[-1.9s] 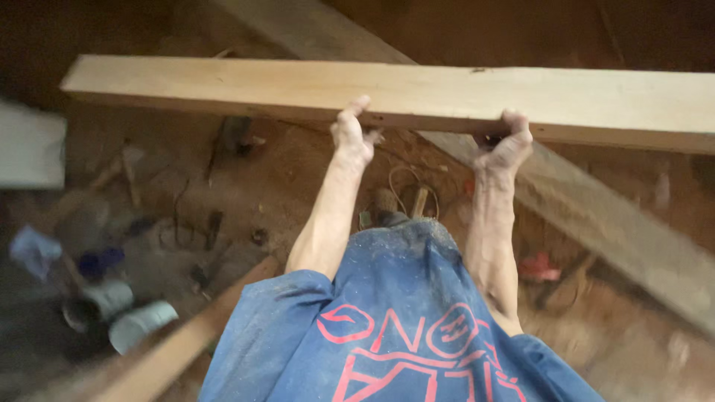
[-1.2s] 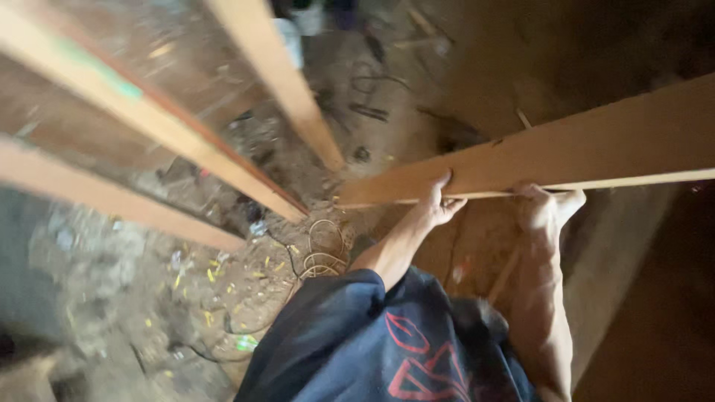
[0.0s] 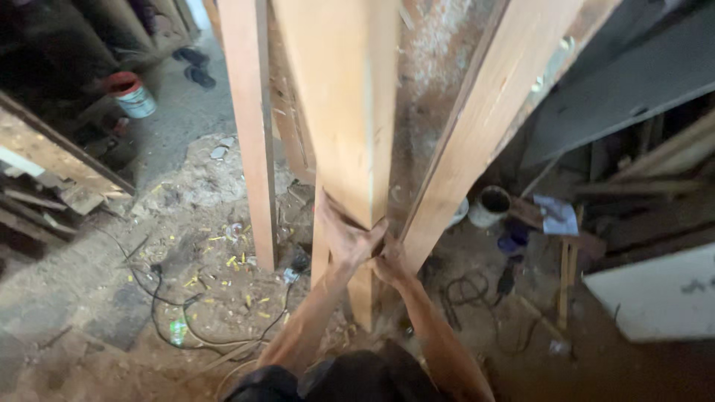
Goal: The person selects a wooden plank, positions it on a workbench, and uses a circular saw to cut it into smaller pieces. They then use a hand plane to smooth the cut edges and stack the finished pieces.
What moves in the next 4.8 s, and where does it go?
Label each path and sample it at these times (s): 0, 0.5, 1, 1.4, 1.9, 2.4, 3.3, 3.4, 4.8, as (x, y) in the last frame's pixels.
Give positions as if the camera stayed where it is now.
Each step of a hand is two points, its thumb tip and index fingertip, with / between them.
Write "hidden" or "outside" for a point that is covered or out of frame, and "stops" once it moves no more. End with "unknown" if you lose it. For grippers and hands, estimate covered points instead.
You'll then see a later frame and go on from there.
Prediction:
pale yellow wooden plank: (352, 179) (398, 129) (399, 136) (332, 231) stops
pinkish-brown wooden plank: (252, 128) (252, 128) (252, 128) (252, 128) (252, 128) (284, 136) (320, 154) (324, 160) (354, 330)
left hand: (384, 222)/(324, 183) (417, 167)/(362, 143) (364, 182)/(350, 172) (347, 198)/(347, 189) (319, 233)/(315, 224) (236, 237)/(228, 233) (256, 153)/(235, 110) (265, 155)/(234, 115) (287, 266)/(287, 277)
right hand: (373, 255)/(376, 236) (386, 181)/(387, 169) (389, 172)/(395, 171) (395, 180)/(419, 184) (316, 224)/(334, 197) (264, 117)/(286, 102) (236, 116)/(269, 105) (233, 131)/(262, 113) (272, 270)/(301, 351)

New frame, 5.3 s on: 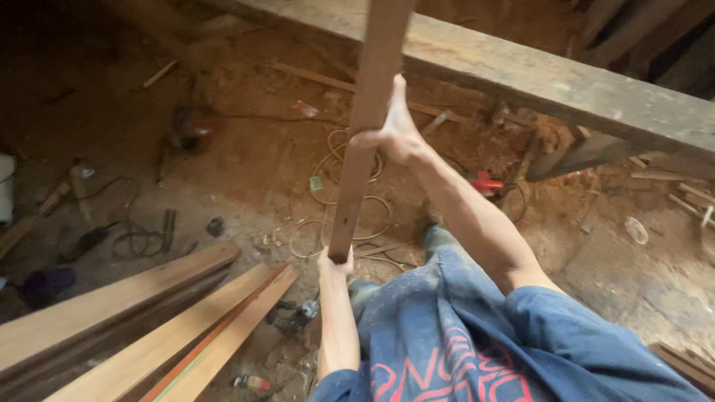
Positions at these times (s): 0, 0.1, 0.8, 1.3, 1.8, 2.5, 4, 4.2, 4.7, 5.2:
pinkish-brown wooden plank: (366, 128) (427, 103) (520, 89) (479, 48) (474, 56) (387, 19) (344, 24) stops
left hand: (326, 240)/(333, 233) (348, 214)/(356, 210) (425, 91)/(416, 102) (412, 4)/(370, 30) (417, 0)/(379, 28) (427, 47)/(415, 65) (265, 219)/(267, 229) (254, 220)/(258, 231) (204, 188)/(214, 200) (168, 134)/(175, 140)
right hand: (355, 142)/(382, 71) (434, 91)/(461, 44) (629, 67)/(630, 73) (566, 71)/(548, 92) (574, 98)/(587, 77) (488, 46)/(489, 37) (319, 114)/(328, 110) (280, 107)/(287, 106) (196, 95)/(208, 96) (148, 117)/(153, 113)

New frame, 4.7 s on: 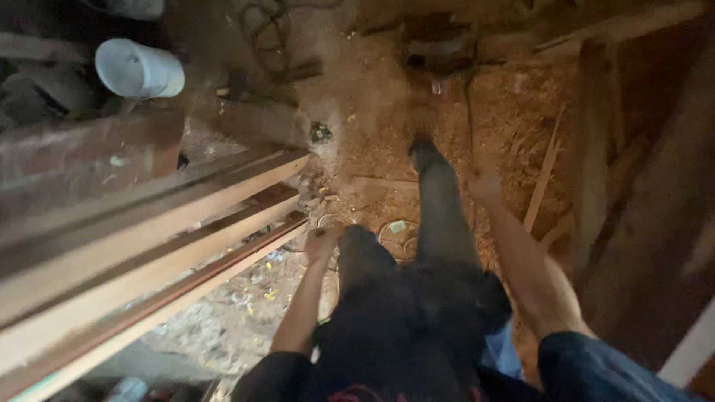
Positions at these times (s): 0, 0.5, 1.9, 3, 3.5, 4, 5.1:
red and grey circular saw: (438, 47) (438, 47) (407, 303) outside outside outside outside
left hand: (334, 227)/(326, 231) (400, 126)/(396, 129) (321, 221)/(318, 211) (378, 396)/(381, 382) outside outside outside
right hand: (462, 169)/(466, 174) (427, 58)/(437, 55) outside outside outside outside outside

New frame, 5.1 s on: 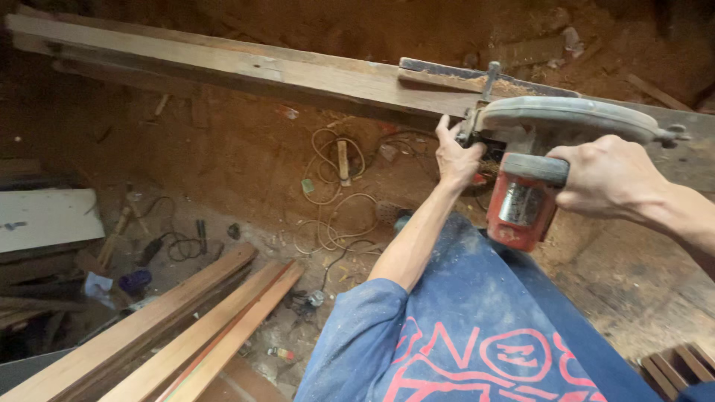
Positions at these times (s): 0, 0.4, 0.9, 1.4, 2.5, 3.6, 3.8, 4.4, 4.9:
red and grey circular saw: (538, 151) (506, 149) (488, 146) (472, 139) (430, 137) (386, 124) (379, 122) (354, 121) (333, 113)
left hand: (483, 145)/(443, 115) (459, 141)/(436, 116) (444, 138)/(410, 109) (429, 134)/(395, 108) (395, 128)/(360, 100) (363, 119)/(337, 93) (361, 119)/(330, 91) (335, 116)/(307, 90) (319, 109)/(292, 86)
right hand: (563, 189)/(548, 167) (519, 183)/(513, 167) (500, 177)/(491, 160) (479, 172)/(467, 156) (434, 169)/(426, 149) (375, 151)/(380, 138) (367, 151)/(371, 133) (341, 143)/(342, 128) (318, 139)/(320, 123)

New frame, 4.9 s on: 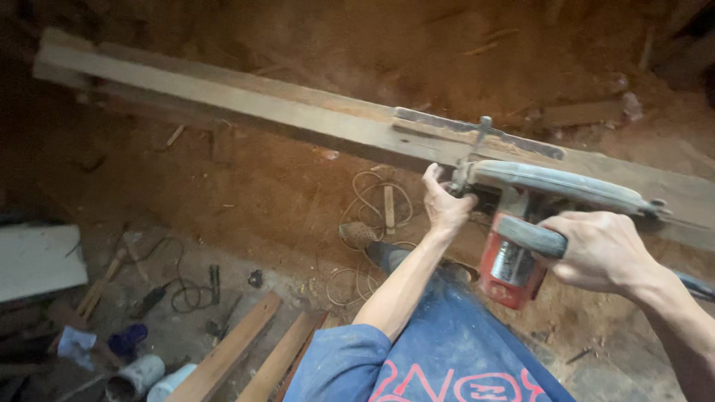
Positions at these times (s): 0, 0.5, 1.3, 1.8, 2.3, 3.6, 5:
red and grey circular saw: (527, 214) (498, 208) (450, 194) (421, 188) (401, 189) (366, 175) (293, 161)
left hand: (474, 196)/(433, 165) (455, 189)/(426, 162) (408, 183)/(377, 154) (386, 174)/(362, 147) (368, 172)/(346, 143) (343, 162)/(313, 134) (280, 148)/(254, 121)
right hand: (541, 257)/(537, 235) (505, 244)/(509, 226) (452, 229)/(446, 209) (417, 221)/(411, 202) (400, 226)/(394, 208) (345, 196)/(351, 185) (279, 184)/(275, 163)

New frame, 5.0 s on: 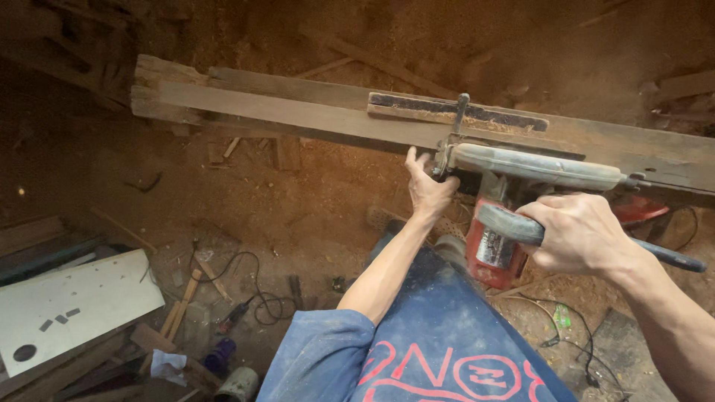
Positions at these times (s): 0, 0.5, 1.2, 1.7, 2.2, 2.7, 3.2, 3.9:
red and grey circular saw: (508, 201) (482, 197) (447, 186) (423, 181) (399, 178) (370, 172) (338, 168) (298, 161)
left hand: (456, 178)/(412, 147) (433, 173)/(402, 146) (406, 167)/(381, 140) (388, 164)/(356, 138) (368, 162)/(342, 138) (345, 156)/(321, 134) (315, 153)/(295, 130) (281, 147)/(261, 125)
right hand: (533, 241)/(516, 214) (502, 233)/(487, 208) (463, 221)/(449, 201) (422, 213)/(419, 195) (404, 214)/(392, 187) (362, 204)/(356, 180) (334, 201)/(324, 175) (288, 193)/(281, 169)

